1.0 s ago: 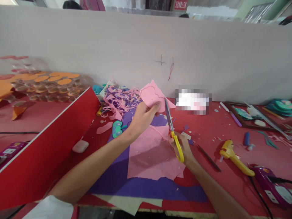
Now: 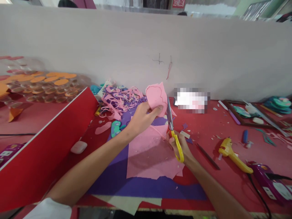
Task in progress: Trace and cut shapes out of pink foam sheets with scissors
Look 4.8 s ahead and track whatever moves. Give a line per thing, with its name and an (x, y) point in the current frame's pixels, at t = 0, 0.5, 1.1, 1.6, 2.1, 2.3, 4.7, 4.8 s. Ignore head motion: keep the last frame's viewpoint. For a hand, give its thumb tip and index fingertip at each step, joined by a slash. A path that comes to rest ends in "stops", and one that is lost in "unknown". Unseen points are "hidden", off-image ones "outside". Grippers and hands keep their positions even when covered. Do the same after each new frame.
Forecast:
pink foam cutout shape: (157, 99) (158, 95) (159, 93) (159, 93) (164, 97) (165, 98) (162, 104) (162, 104)
left hand: (161, 108)/(156, 116) (159, 104)/(154, 111) (157, 101)/(151, 109) (156, 101)/(150, 108) (160, 105)/(150, 112) (160, 105)/(150, 112) (165, 107)/(161, 115) (163, 106)/(159, 115)

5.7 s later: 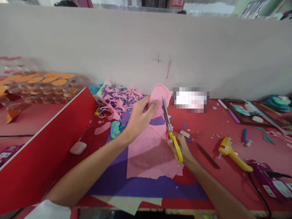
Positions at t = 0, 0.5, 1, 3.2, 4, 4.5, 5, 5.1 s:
pink foam cutout shape: (159, 100) (161, 100) (164, 103) (165, 111) (167, 112) (165, 111) (158, 108) (158, 108)
left hand: (157, 101)/(150, 111) (158, 102)/(149, 111) (161, 106)/(153, 114) (164, 110)/(155, 116) (167, 111)/(158, 119) (164, 106)/(152, 117) (159, 103)/(149, 112) (159, 102)/(149, 111)
right hand: (166, 138)/(171, 144) (168, 139)/(168, 143) (169, 139)/(168, 143) (172, 141)/(167, 142) (171, 140)/(168, 143) unknown

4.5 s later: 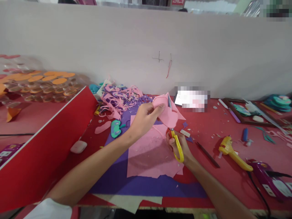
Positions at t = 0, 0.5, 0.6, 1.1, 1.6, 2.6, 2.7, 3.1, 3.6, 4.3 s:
pink foam cutout shape: (166, 110) (159, 107) (159, 107) (155, 105) (154, 102) (152, 98) (156, 102) (158, 104) stops
left hand: (164, 105)/(152, 116) (160, 102)/(150, 111) (159, 101)/(149, 110) (157, 100)/(146, 108) (155, 99)/(144, 108) (154, 97)/(143, 107) (158, 101)/(145, 109) (160, 102)/(146, 110) stops

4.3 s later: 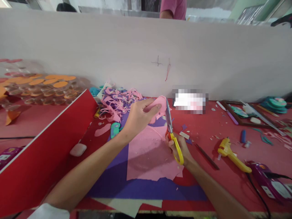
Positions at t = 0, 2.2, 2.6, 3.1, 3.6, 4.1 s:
pink foam cutout shape: (157, 106) (154, 106) (156, 109) (155, 109) (154, 108) (150, 106)
left hand: (159, 106)/(145, 112) (153, 102)/(154, 104) (156, 105)/(156, 107) (155, 104)/(156, 106) (156, 103)/(155, 105) (153, 102)/(151, 100)

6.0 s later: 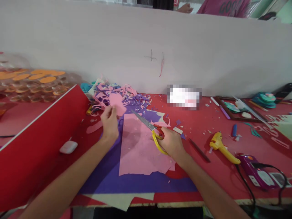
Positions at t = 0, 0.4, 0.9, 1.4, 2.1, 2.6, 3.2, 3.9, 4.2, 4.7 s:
scissors with yellow and red handles: (154, 130) (147, 138) (149, 143) (149, 143) (149, 143) (149, 143) (149, 143) (149, 143) (149, 143) (168, 146)
pink foam cutout shape: (117, 104) (131, 117) (159, 122) (175, 121) (172, 122) (170, 123) (158, 134) (155, 125) (153, 112) (149, 109)
pink foam offcut strips: (161, 123) (161, 123) (158, 125) (155, 125) (153, 127) (152, 126) (128, 92) hidden hidden hidden
left hand: (118, 107)/(117, 114) (131, 116)/(130, 117) (156, 120)/(149, 124) (148, 125)/(151, 125) (141, 116)/(145, 113) (147, 124)/(148, 125) (125, 104)/(131, 99) (151, 122)/(154, 121) (151, 111)/(152, 109) (148, 107)/(146, 106)
right hand: (153, 134)/(161, 138) (148, 143)/(153, 139) (160, 128)/(161, 127) (177, 117)/(181, 125) (175, 118)/(178, 126) (172, 119)/(175, 126) (156, 131)/(162, 137) (160, 128)/(163, 132) (159, 135)/(161, 135) (185, 143)/(181, 143)

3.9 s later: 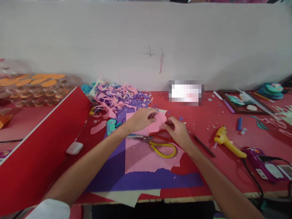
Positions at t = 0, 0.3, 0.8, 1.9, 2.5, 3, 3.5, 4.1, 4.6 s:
scissors with yellow and red handles: (153, 141) (152, 141) (172, 143) (187, 143) (196, 136) stops
pink foam cutout shape: (158, 122) (156, 109) (151, 106) (159, 120) (158, 120) (159, 121) (157, 125) stops
left hand: (154, 119)/(157, 118) (153, 108)/(154, 106) (150, 104)/(148, 103) (156, 119)/(151, 120) (156, 119)/(151, 120) (157, 120)/(153, 120) (153, 123)/(152, 120) (156, 130)/(158, 126) (155, 129)/(157, 130)
right hand: (163, 125)/(166, 128) (162, 132)/(164, 132) (190, 139)/(185, 139) (184, 151)/(181, 139) (198, 137)/(200, 125) (185, 132)/(185, 125) (173, 114)/(171, 109) (159, 127)/(156, 122) (159, 127)/(155, 122)

